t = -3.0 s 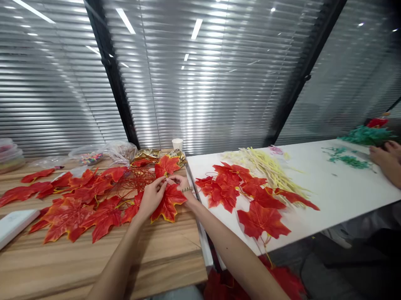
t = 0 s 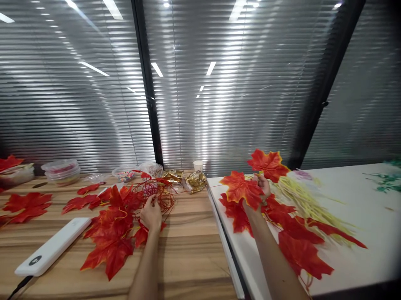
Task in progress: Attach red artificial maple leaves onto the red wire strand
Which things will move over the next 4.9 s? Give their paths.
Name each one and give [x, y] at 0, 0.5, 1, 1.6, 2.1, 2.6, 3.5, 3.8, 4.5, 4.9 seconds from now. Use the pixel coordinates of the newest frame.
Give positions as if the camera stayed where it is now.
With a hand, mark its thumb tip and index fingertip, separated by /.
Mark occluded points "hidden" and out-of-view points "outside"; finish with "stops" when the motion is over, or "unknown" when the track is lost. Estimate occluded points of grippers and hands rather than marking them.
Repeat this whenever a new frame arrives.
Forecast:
red maple leaf sprig: hidden hidden hidden [209, 203] [211, 199] [231, 189] [223, 203] stops
tangled red wire strand: [158, 197] [161, 200] [163, 200] [163, 200] [162, 201] [163, 203] [174, 204] [175, 204] [162, 193] [177, 188]
left hand: [158, 197]/[156, 195] [170, 197]/[159, 187] [175, 195]/[171, 186] [181, 194]/[181, 186] [176, 192]/[179, 187] [174, 191]/[172, 189] [189, 194]/[191, 191] [193, 195]/[194, 193] [164, 190]/[155, 184] [166, 191]/[145, 188]

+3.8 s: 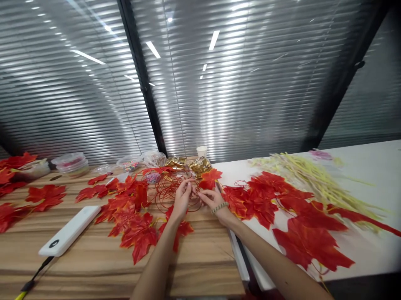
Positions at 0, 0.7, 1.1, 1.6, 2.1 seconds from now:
tangled red wire strand: [174, 193] [160, 183] [175, 177] [190, 178] [171, 151]
left hand: [193, 183]/[195, 181] [164, 179]/[156, 174] [166, 180]/[145, 178] [195, 189]/[192, 174] [172, 157]/[167, 158]
right hand: [199, 195]/[197, 198] [212, 185]/[209, 189] [210, 185]/[208, 188] [201, 193]/[200, 200] [207, 193]/[204, 199]

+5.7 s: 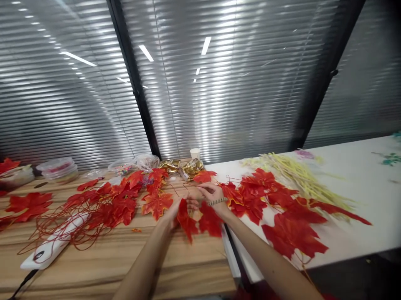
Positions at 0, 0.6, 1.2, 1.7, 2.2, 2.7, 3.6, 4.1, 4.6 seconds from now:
left hand: [193, 195]/[196, 198] [200, 209]/[196, 205] [196, 200]/[193, 195] [193, 198]/[191, 193] [190, 194]/[189, 190] [190, 195]/[190, 185] [190, 196]/[192, 185] [190, 197]/[192, 185] [191, 198]/[194, 187]
right hand: [200, 188]/[198, 188] [199, 190]/[198, 190] [197, 194]/[193, 195] stops

